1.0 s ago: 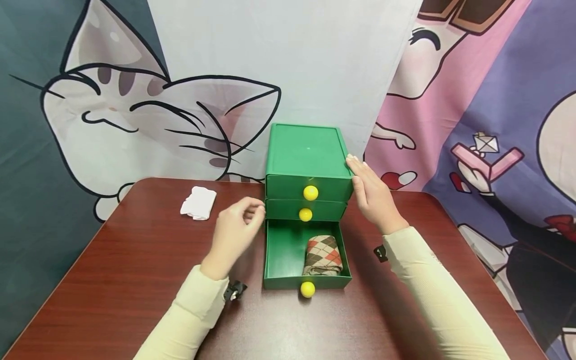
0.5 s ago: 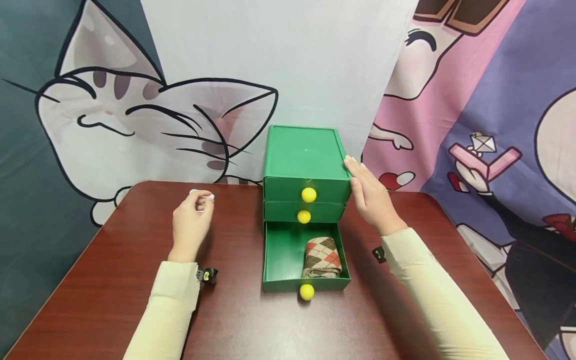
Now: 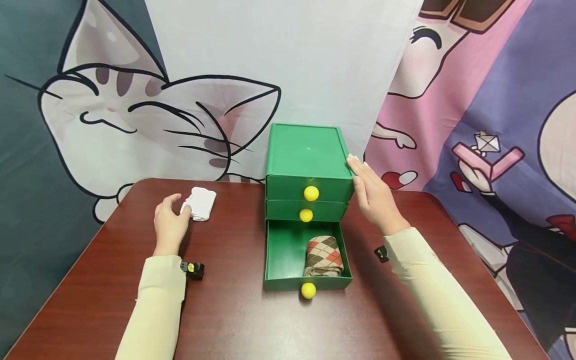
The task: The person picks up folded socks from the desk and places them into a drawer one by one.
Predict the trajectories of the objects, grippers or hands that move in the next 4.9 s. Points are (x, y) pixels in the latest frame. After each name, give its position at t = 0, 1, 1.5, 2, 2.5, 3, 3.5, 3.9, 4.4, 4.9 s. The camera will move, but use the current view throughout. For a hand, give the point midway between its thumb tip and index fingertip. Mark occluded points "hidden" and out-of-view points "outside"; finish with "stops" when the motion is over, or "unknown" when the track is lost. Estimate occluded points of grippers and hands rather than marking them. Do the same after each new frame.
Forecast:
folded white socks: (200, 203) (201, 204) (203, 204) (208, 206) (211, 211) (217, 207) (218, 198) (224, 207) (242, 229) (267, 239)
left hand: (179, 200) (185, 204) (192, 208) (198, 207) (201, 209) (204, 203) (204, 196) (210, 203) (228, 226) (254, 236)

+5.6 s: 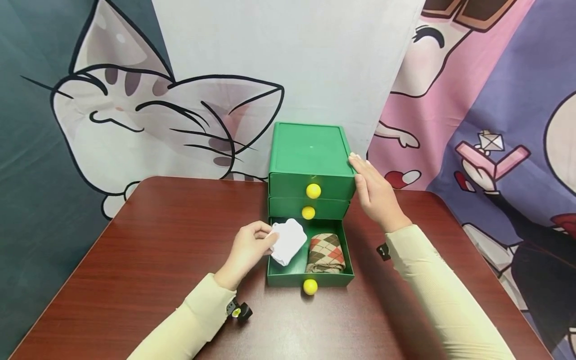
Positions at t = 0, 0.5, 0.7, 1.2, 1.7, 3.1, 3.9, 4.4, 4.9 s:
folded white socks: (287, 241) (290, 247) (293, 251) (288, 242) stops
green drawer with yellow knob: (310, 255) (310, 255) (310, 255) (310, 255) (310, 255) (309, 254) (305, 243) (305, 235) (304, 230)
left hand: (275, 237) (283, 241) (286, 242) (280, 234) (294, 258) (313, 289) (305, 264) (305, 249) (305, 239)

